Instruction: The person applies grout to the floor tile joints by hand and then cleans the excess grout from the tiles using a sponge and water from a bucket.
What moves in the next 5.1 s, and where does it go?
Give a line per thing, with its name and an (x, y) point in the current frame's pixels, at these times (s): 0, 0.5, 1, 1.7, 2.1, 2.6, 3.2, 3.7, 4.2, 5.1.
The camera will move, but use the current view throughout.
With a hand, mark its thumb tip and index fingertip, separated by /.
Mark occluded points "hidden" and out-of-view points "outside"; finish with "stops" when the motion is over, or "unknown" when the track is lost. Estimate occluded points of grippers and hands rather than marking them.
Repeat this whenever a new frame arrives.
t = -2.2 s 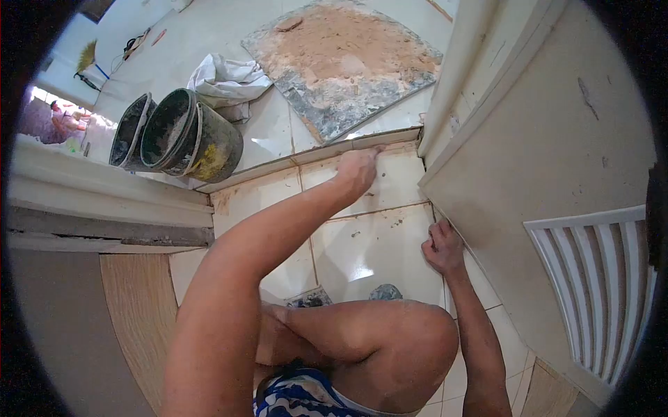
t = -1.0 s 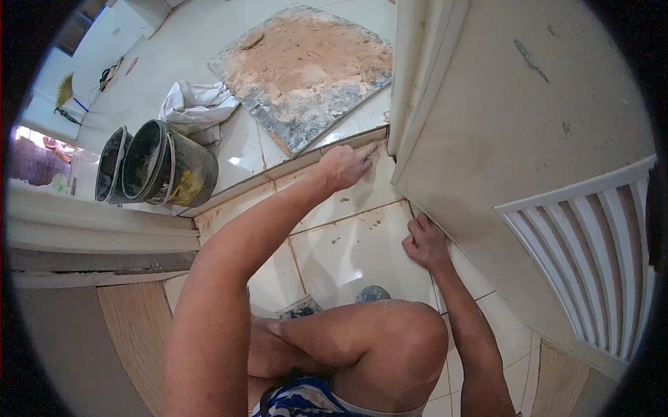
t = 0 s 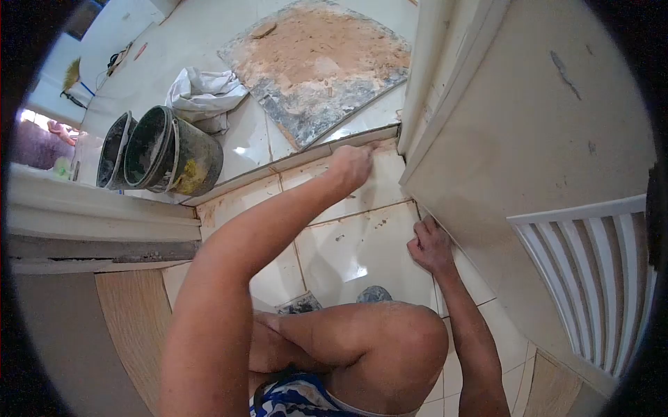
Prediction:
left hand: (367, 164)/(372, 150) (330, 190)/(335, 175) (312, 183)/(312, 175) (255, 236)/(251, 221) (268, 180)/(261, 180) (378, 172)/(373, 164) (211, 203)/(205, 204) (299, 181)/(290, 178) (222, 198)/(208, 199) (238, 213)/(228, 205)

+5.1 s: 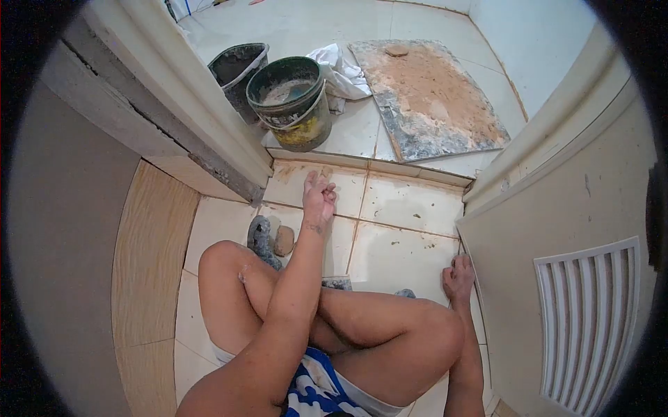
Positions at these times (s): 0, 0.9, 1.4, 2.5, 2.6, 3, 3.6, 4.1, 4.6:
left hand: (324, 183)/(313, 173) (305, 168)/(290, 159) (332, 172)/(307, 156) (316, 172)/(290, 161) (321, 172)/(293, 162) (325, 179)/(295, 163) (328, 177)/(299, 161) (326, 166)/(297, 157) (321, 172)/(290, 158)

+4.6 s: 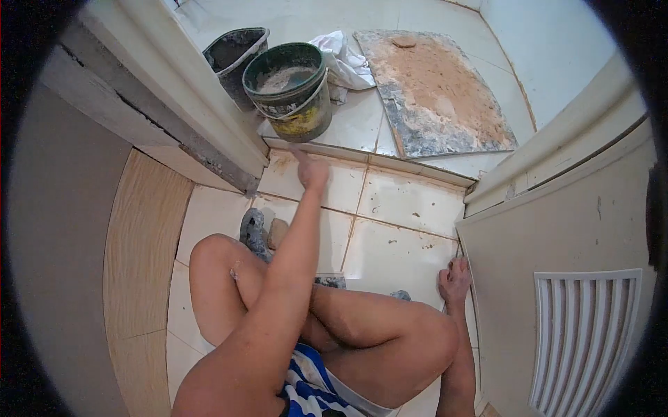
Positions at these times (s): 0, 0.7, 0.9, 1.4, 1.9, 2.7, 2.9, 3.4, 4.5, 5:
left hand: (319, 164)/(287, 148) (352, 171)/(322, 151) (309, 163)/(287, 149) (381, 183)/(378, 174) (401, 197)/(403, 185) (366, 284)/(377, 255) (356, 332)/(373, 306) outside unknown
right hand: (447, 270)/(452, 266) (447, 269)/(452, 266) (447, 271)/(452, 263) (447, 272)/(453, 262) (447, 272)/(453, 261) (440, 343)/(453, 342) (431, 382)/(443, 382) (432, 408)/(439, 408) outside outside

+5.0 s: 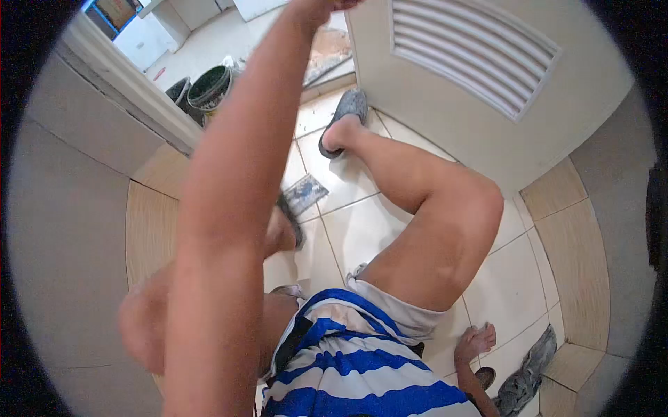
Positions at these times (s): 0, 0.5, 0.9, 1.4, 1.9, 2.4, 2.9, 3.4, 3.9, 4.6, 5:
grout-stained metal scraper: (304, 194) (304, 194) (304, 194) (304, 194) (302, 197) (305, 200) (305, 204) (338, 149) (265, 97) stops
tan lump of grout: (254, 182) (254, 182) (254, 183) (255, 183) (259, 175) (294, 159) (282, 154) (282, 166) (282, 133) (268, 93) (265, 90)

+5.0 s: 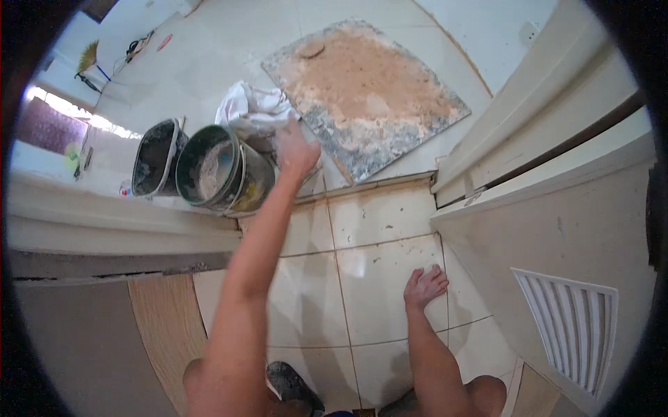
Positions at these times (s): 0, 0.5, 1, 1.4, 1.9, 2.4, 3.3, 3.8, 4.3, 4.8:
left hand: (306, 142)/(290, 115) (221, 169)/(221, 167) (232, 155)/(229, 151) (229, 158)/(227, 154) (232, 159)/(232, 153) (232, 154)/(228, 151) (229, 146)/(225, 145) (226, 155)/(227, 143) (227, 153)/(226, 149) (229, 163)/(232, 159)

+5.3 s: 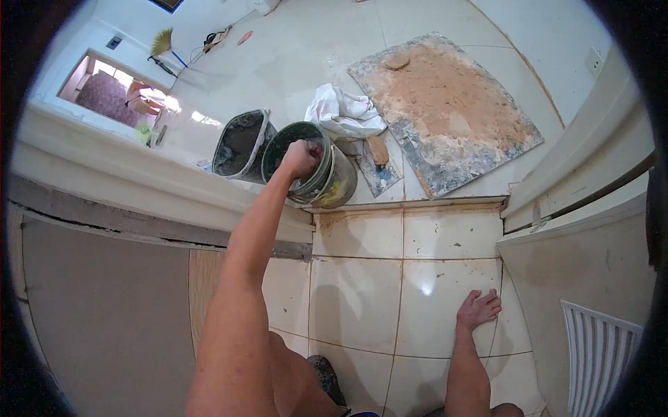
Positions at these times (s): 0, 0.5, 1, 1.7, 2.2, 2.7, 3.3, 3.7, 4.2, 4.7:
left hand: (319, 157)/(319, 154) (319, 158)/(320, 157) (318, 157)/(317, 155) (322, 171)/(324, 161) (316, 168)/(321, 161) (319, 161)/(326, 165) (299, 157)/(309, 154) (323, 155)/(320, 160) (339, 188)/(317, 169) (334, 188)/(315, 182)

